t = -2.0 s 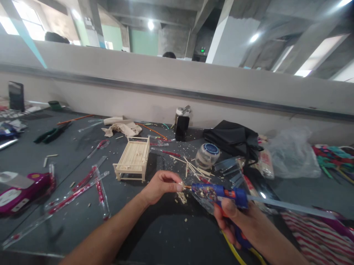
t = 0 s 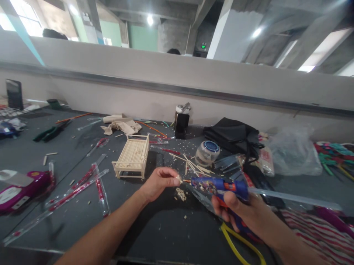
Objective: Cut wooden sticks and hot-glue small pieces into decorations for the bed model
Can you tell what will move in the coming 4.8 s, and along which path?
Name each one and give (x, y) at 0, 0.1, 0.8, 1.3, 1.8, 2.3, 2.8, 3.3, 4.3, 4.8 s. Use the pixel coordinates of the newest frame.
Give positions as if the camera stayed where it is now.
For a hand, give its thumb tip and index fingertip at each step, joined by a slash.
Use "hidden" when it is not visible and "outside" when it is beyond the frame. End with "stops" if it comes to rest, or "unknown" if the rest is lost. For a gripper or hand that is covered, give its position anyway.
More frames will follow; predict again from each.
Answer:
blue hot glue gun: (224, 188) (222, 188) (220, 189) (220, 188) (264, 183) (214, 143) (218, 149) stops
small wooden flower decoration: (179, 179) (179, 179) (179, 180) (179, 181) (178, 179) (176, 174) (174, 172) (175, 173) stops
left hand: (180, 183)/(178, 180) (181, 184)/(178, 180) (182, 185)/(179, 182) (181, 185)/(178, 182) (180, 183)/(177, 180) (177, 178)/(175, 176) (175, 174)/(174, 174) (176, 175)/(175, 175) stops
right hand: (220, 190)/(218, 212) (217, 189)/(217, 212) (214, 190)/(219, 213) (214, 190)/(221, 212) (243, 191)/(233, 179) (208, 149)/(212, 142) (224, 155)/(227, 143) (187, 192)/(185, 195) (178, 198)/(178, 201) (178, 200)/(177, 202)

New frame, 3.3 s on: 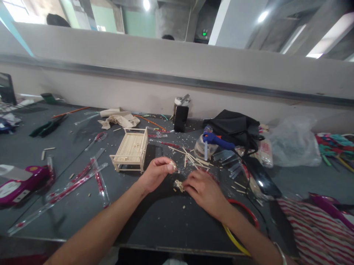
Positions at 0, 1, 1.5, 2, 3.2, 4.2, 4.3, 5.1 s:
tiny cut wooden stick piece: hidden hidden hidden (179, 186) (178, 169) (176, 167) (176, 167) hidden
right hand: (186, 184)/(183, 186) (176, 189)/(177, 192) (177, 191)/(176, 193) (181, 187)/(178, 187) (179, 165)/(178, 168) (179, 167)/(178, 172) (179, 167)/(178, 171) (187, 169)/(185, 164)

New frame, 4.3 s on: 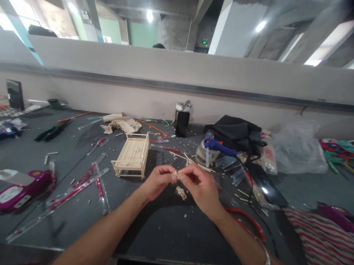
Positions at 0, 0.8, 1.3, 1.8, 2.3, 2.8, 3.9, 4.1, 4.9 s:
small wooden flower decoration: (175, 174) (178, 172) (184, 186) (154, 227) (173, 230) (206, 230) (216, 234) (216, 235) (214, 229)
left hand: (178, 178)/(177, 177) (178, 172)/(178, 173) (186, 189)/(182, 190) (154, 231)/(152, 237) (172, 235)/(168, 249) (205, 240)/(204, 242) (219, 238)/(209, 239) (216, 235)/(208, 240) (218, 233)/(212, 233)
right hand: (180, 174)/(179, 178) (189, 177)/(187, 171) (208, 192)/(203, 180) (158, 250)/(144, 229) (229, 247)/(216, 256) (214, 233)/(208, 236) (224, 237)/(215, 240) (225, 238)/(215, 235) (220, 231)/(216, 235)

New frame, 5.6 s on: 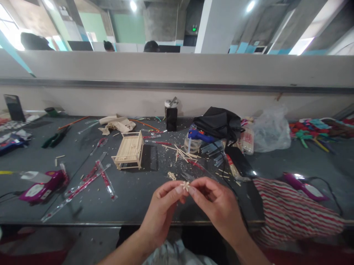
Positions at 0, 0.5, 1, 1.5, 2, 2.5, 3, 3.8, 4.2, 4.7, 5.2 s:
small wooden flower decoration: (186, 187) (185, 190) (184, 187) (184, 190) (182, 191) (182, 193) (184, 186) (183, 186) (183, 187) (182, 186) (177, 187)
left hand: (184, 188)/(188, 187) (184, 188)/(184, 193) (184, 188)/(186, 195) (182, 188)/(185, 196) (184, 191)/(184, 196) (182, 191)/(182, 196) (176, 184)/(186, 188) (176, 186)/(182, 194) (181, 188)/(184, 195) (181, 190)/(182, 189) (179, 193)/(176, 190)
right hand: (189, 187)/(188, 192) (186, 191)/(186, 196) (187, 190)/(187, 193) (189, 190)/(188, 195) (186, 192)/(186, 199) (185, 192)/(185, 198) (189, 183)/(190, 189) (190, 188)/(187, 193) (190, 191)/(187, 194) (187, 188)/(186, 193) (182, 189)/(183, 197)

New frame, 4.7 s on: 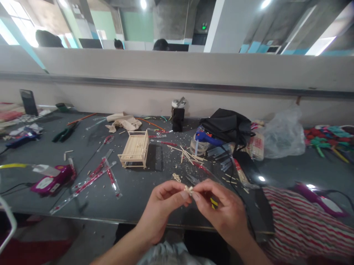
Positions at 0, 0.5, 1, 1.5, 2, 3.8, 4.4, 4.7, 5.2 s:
blue hot glue gun: (207, 138) (207, 138) (207, 138) (207, 138) (207, 138) (210, 196) (213, 196) (212, 196) (210, 194)
small wooden flower decoration: (189, 191) (184, 191) (182, 189) (188, 191) (185, 192) (168, 194) (170, 193) stops
left hand: (188, 194)/(189, 193) (186, 197)/(183, 194) (184, 193)/(182, 190) (182, 193)/(184, 195) (180, 192)/(181, 200) (165, 194)/(165, 203) (167, 196)/(168, 204) stops
right hand: (195, 193)/(194, 198) (189, 194)/(190, 201) (187, 191)/(187, 197) (197, 197)/(190, 197) (201, 200)/(201, 194) (215, 207)/(215, 214) (219, 208)/(212, 207) (218, 210)/(217, 220) (215, 206)/(207, 204)

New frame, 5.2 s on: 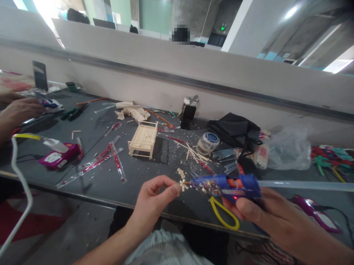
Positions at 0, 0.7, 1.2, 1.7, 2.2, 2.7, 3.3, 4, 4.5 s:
blue hot glue gun: (231, 188) (233, 188) (235, 191) (234, 192) (240, 190) (242, 193) (243, 197) (239, 199) (239, 199)
right hand: (233, 200)/(220, 198) (234, 199)/(227, 211) (235, 200)/(224, 203) (236, 203)/(222, 199) (242, 202)/(230, 202) unknown

